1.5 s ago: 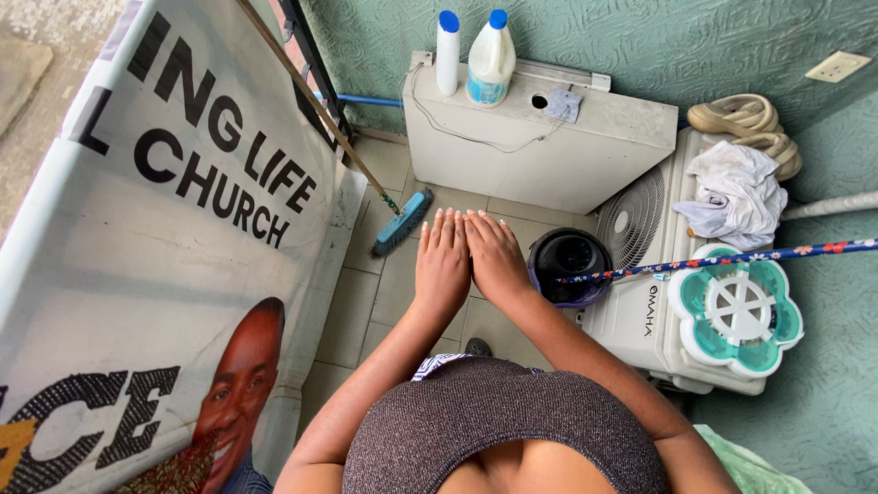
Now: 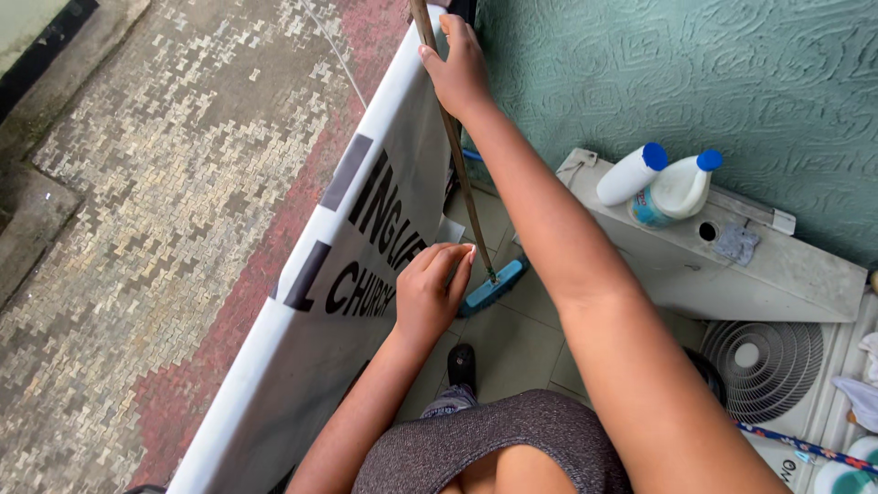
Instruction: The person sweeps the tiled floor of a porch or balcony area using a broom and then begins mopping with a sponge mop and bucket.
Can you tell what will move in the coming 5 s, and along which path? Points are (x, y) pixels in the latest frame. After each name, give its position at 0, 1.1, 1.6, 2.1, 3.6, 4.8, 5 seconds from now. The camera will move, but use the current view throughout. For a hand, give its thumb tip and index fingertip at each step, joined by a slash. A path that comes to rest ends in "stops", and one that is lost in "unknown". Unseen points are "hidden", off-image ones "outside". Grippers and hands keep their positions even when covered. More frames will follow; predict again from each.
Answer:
blue broom with wooden handle: (454, 144) (550, 237) (575, 281) (575, 328) (664, 432) (713, 441) (699, 454)
left hand: (472, 255)/(468, 252) (564, 239)/(567, 234) (592, 276)/(594, 262) (597, 317)/(568, 321) (646, 407)/(638, 399) (696, 421)/(677, 403) (679, 446)/(662, 421)
right hand: (422, 45)/(441, 17) (593, 163)/(609, 209) (652, 310)/(652, 338) (623, 398)/(638, 412) outside outside outside

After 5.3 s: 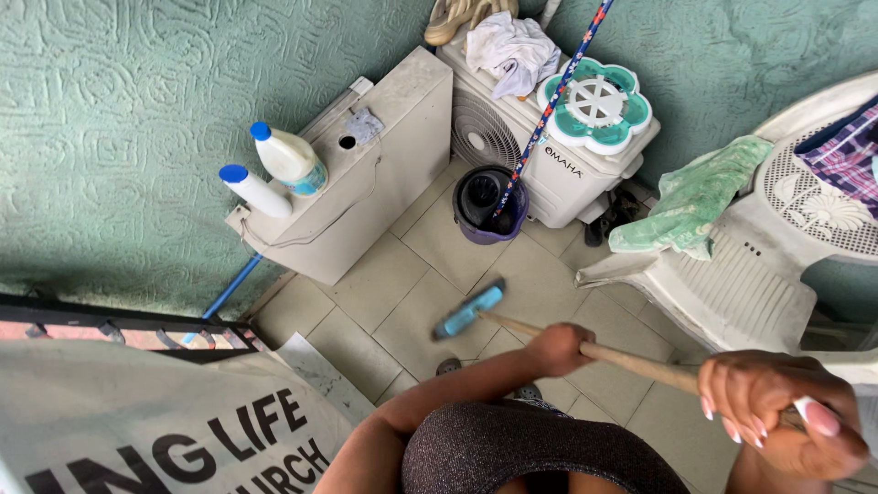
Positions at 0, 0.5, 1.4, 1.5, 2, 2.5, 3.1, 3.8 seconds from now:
blue broom with wooden handle: (593, 351) (543, 294) (505, 250) (510, 268) (630, 395) (644, 356) (701, 440) outside
left hand: (595, 360)/(586, 357) (539, 299)/(538, 289) (505, 257)/(498, 255) (510, 278)/(502, 274) (619, 408)/(612, 403) (620, 353)/(630, 341) (665, 426)/(656, 419) outside
right hand: (816, 405)/(780, 431) (719, 337)/(692, 361) (588, 252)/(575, 284) (606, 270)/(595, 306) (771, 448)/(756, 482) outside outside outside

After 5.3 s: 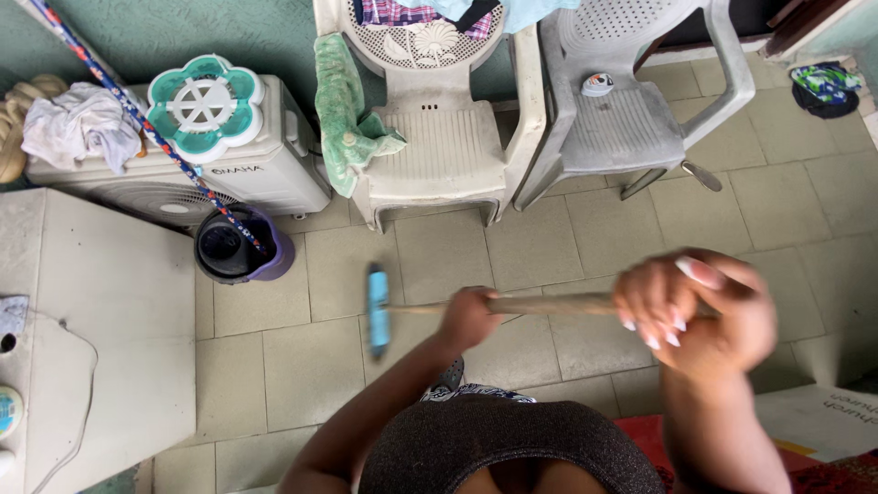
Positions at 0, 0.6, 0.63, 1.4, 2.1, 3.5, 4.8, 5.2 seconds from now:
blue broom with wooden handle: (502, 305) (432, 308) (444, 304) (594, 291) (548, 286) (505, 252) (588, 238) (572, 239)
left hand: (499, 310)/(502, 305) (429, 309)/(431, 308) (443, 304)/(443, 305) (590, 294)/(569, 295) (533, 297)/(527, 294) (481, 267)/(472, 272) (566, 259)/(546, 265) (573, 266)/(549, 262)
right hand: (707, 267)/(685, 322) (517, 261)/(520, 293) (534, 257)/(539, 290) (842, 357)/(791, 391) (705, 350)/(658, 363) (626, 219)/(613, 246) (734, 175)/(706, 221) (568, 221)/(582, 251)

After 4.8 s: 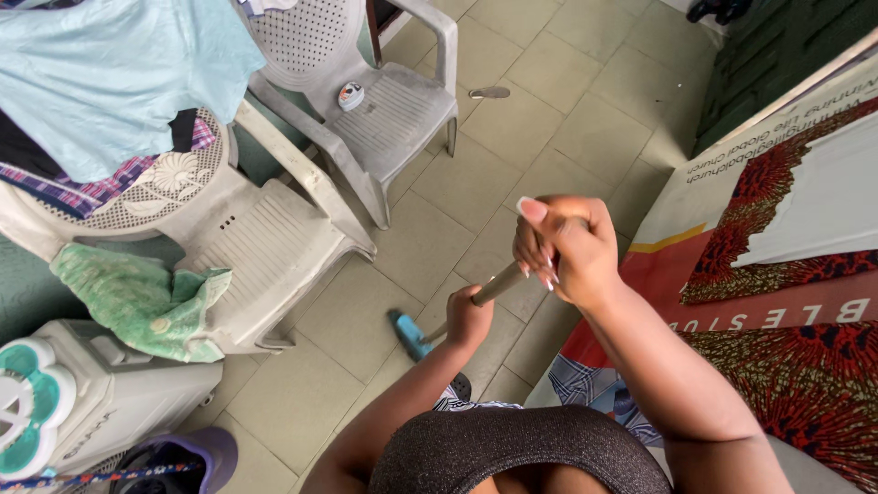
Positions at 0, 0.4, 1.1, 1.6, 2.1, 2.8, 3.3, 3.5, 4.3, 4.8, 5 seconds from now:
blue broom with wooden handle: (486, 292) (474, 304) (533, 478) (507, 368) (539, 462) (517, 488) (534, 408) (561, 455) outside (532, 387) (549, 339)
left hand: (491, 286)/(480, 305) (500, 286)/(480, 299) (543, 478)/(528, 470) (527, 355)/(515, 348) (547, 445)/(543, 432) (533, 467)/(517, 450) (546, 379)/(529, 364) (567, 423)/(548, 404) outside (545, 358)/(527, 349) (552, 321)/(536, 309)
right hand: (539, 205)/(558, 256) (444, 381)/(484, 384) outside (472, 493)/outside outside outside outside outside outside (516, 493)/outside (529, 421)/(550, 444)

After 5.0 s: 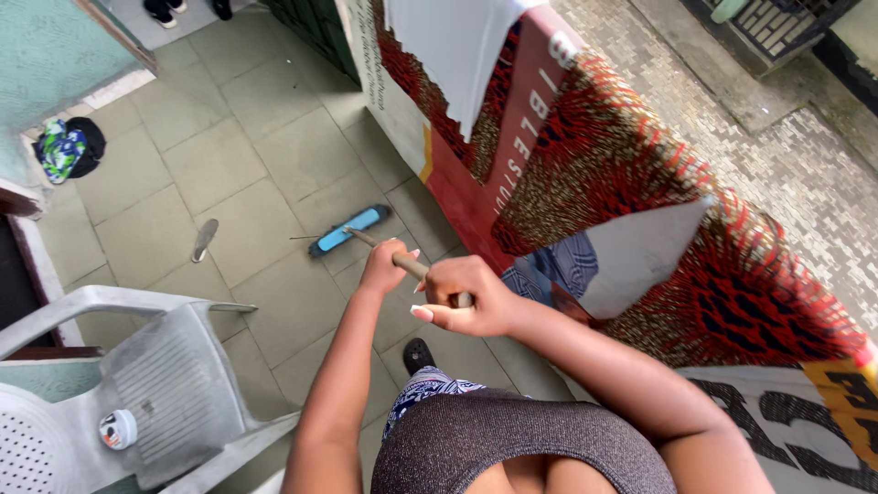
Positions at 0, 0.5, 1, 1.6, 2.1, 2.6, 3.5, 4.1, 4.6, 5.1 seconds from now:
blue broom with wooden handle: (406, 262) (382, 299) (373, 212) (375, 124) (344, 135) (299, 145) (211, 81) (228, 135) (233, 119) (194, 47)
left hand: (417, 254)/(400, 262) (408, 304)/(402, 313) (404, 218)/(390, 230) (397, 139)/(384, 147) (368, 181)/(366, 200) (330, 164)/(330, 176) (264, 99)/(259, 118) (269, 148)/(272, 169) (266, 119)/(264, 131) (257, 88)/(256, 110)
right hand: (416, 314)/(449, 308) (269, 297)/(333, 300) (327, 217)/(366, 218) (363, 123)/(395, 120) outside (230, 39)/(271, 53) (130, 39)/(177, 39) (138, 99)/(178, 96) (204, 142)/(225, 136) outside

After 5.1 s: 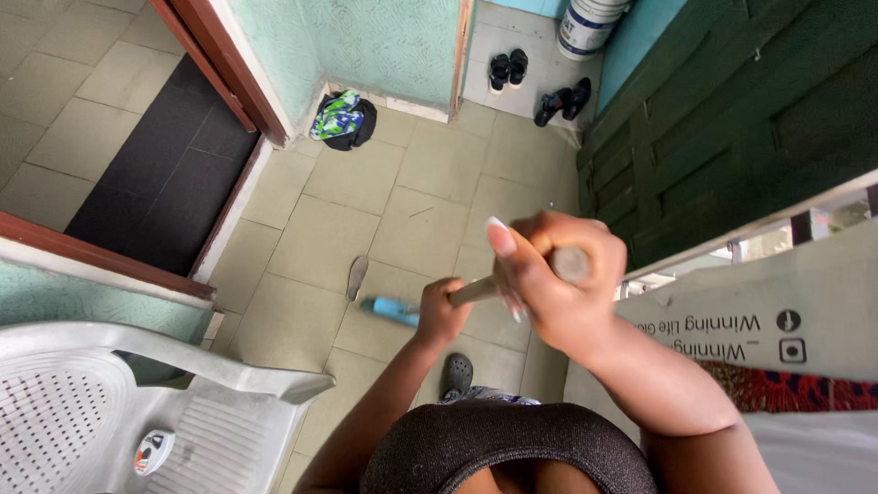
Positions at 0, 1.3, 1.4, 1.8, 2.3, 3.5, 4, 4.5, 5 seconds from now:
blue broom with wooden handle: (464, 294) (392, 258) (370, 270) (295, 323) (314, 301) (328, 247) (399, 203) (364, 194) (367, 194)
left hand: (476, 287)/(458, 301) (413, 261)/(399, 270) (386, 277)/(375, 284) (318, 323)/(307, 336) (349, 304)/(345, 308) (347, 255)/(345, 259) (431, 213)/(429, 220) (388, 213)/(382, 213) (392, 215)/(388, 220)
right hand: (503, 241)/(529, 289) (495, 179)/(511, 234) (455, 177)/(465, 215) (280, 279)/(309, 295) (297, 245)/(321, 274) (355, 161)/(368, 184) (387, 122)/(405, 153) (419, 97)/(425, 130) (390, 99)/(397, 126)

